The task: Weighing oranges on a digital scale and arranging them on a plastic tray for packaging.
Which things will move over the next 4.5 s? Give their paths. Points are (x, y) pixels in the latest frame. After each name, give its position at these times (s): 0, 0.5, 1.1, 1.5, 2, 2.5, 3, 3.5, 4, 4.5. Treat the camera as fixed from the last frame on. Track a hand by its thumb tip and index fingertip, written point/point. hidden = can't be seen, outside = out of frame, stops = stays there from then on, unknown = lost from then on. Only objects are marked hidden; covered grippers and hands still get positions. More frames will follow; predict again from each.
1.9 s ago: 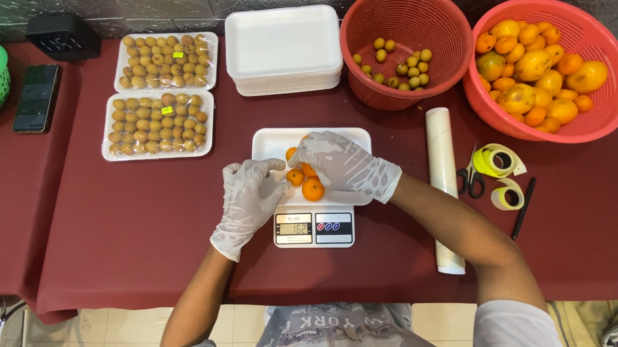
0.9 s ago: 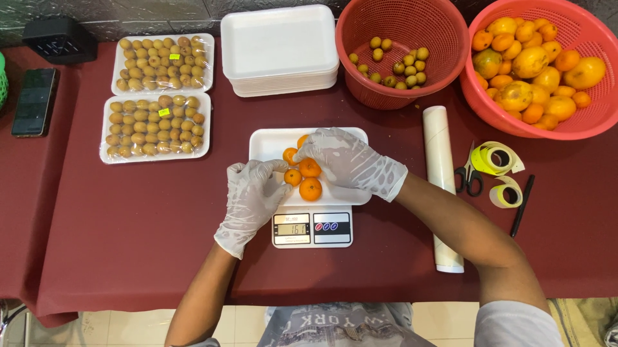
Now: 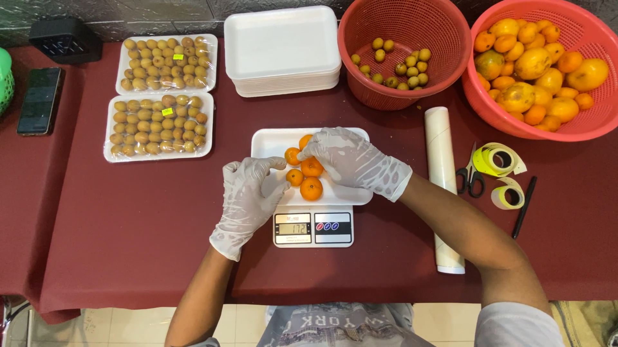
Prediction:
small mandarin orange: hidden hidden hidden hidden hidden hidden hidden (520, 36) (526, 24) (469, 39)
left hand: (287, 190)/(283, 167) (328, 162)/(329, 142) (471, 133)/(477, 115) (497, 62)/(515, 38) (494, 59)/(488, 21) (496, 55)/(494, 25) (524, 22)/(505, 31) (510, 38)/(519, 38) (493, 59)/(511, 17) (448, 48)/(458, 31)
right hand: (314, 160)/(300, 156) (367, 151)/(350, 149) (539, 112)/(528, 102) (537, 55)/(548, 30) (507, 52)/(519, 11) (479, 57)/(492, 26) (494, 47)/(504, 34) (506, 45)/(529, 21) (519, 30)/(542, 17) (455, 50)/(478, 21)

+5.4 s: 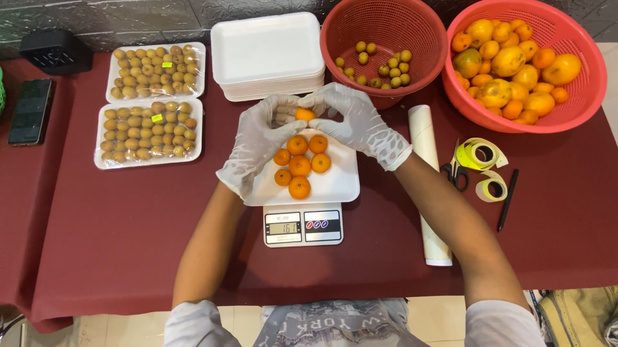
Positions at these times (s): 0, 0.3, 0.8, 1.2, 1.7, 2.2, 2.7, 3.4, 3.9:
small mandarin orange: (305, 115) (290, 129) (270, 146) (262, 164) (264, 168) stops
left hand: (308, 126)/(299, 104) (296, 144)/(286, 120) (273, 158)/(269, 134) (263, 176)/(263, 152) (262, 183)/(265, 160) stops
right hand: (308, 123)/(304, 103) (292, 142)/(284, 119) (291, 140)/(278, 130) (292, 137)/(282, 124) (293, 136)/(286, 122) (297, 135)/(287, 126) stops

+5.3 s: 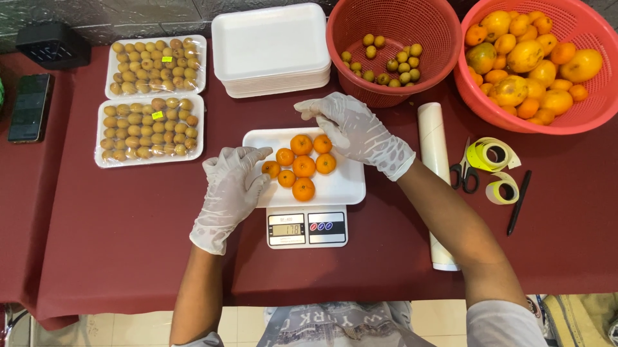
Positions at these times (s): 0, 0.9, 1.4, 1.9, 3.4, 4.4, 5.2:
round mandarin orange: hidden hidden hidden hidden (544, 76) (558, 73) (555, 75)
left hand: (264, 184)/(269, 153) (388, 139)/(401, 124) (548, 77)/(564, 67) (521, 59)/(537, 53) (496, 79)/(524, 74) (471, 84)/(467, 75) (479, 86)/(508, 69)
right hand: (313, 119)/(303, 115) (422, 139)/(409, 121) (585, 75)/(574, 50) (592, 63)/(578, 61) (535, 86)/(560, 55) (549, 80)/(568, 63) (548, 82)/(563, 63)

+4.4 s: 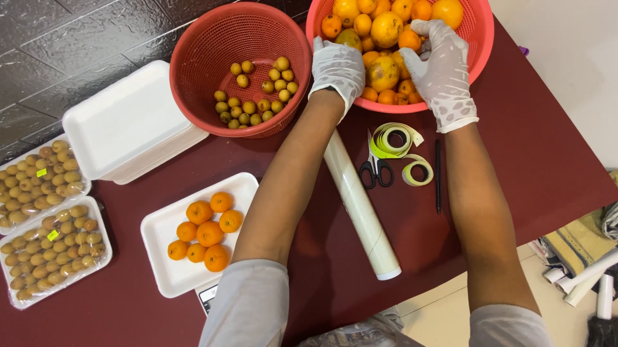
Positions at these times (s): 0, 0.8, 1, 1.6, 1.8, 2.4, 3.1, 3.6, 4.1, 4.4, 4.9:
round mandarin orange: (409, 40) (407, 44) (412, 41) (414, 38) (414, 38) (415, 38) (415, 38) (411, 46) (405, 42) (399, 50) (406, 45)
left hand: (350, 71)/(344, 63) (349, 76)/(366, 50) (350, 67)/(354, 40) (350, 72)/(353, 53) (348, 78)/(350, 54) (348, 71)/(348, 46) (347, 75)/(356, 65) (352, 67)/(353, 70) (372, 47)/(359, 62) (367, 40)/(362, 60) (360, 47)/(346, 52)
right hand: (405, 49)/(412, 27) (405, 53)/(407, 29) (409, 50)/(415, 26) (411, 48)/(418, 26) (410, 49)/(417, 26) (412, 46)/(419, 25) (411, 47)/(418, 26) (409, 60)/(412, 27) (402, 50)/(406, 22) (399, 62)/(397, 31) (402, 58)/(409, 26)

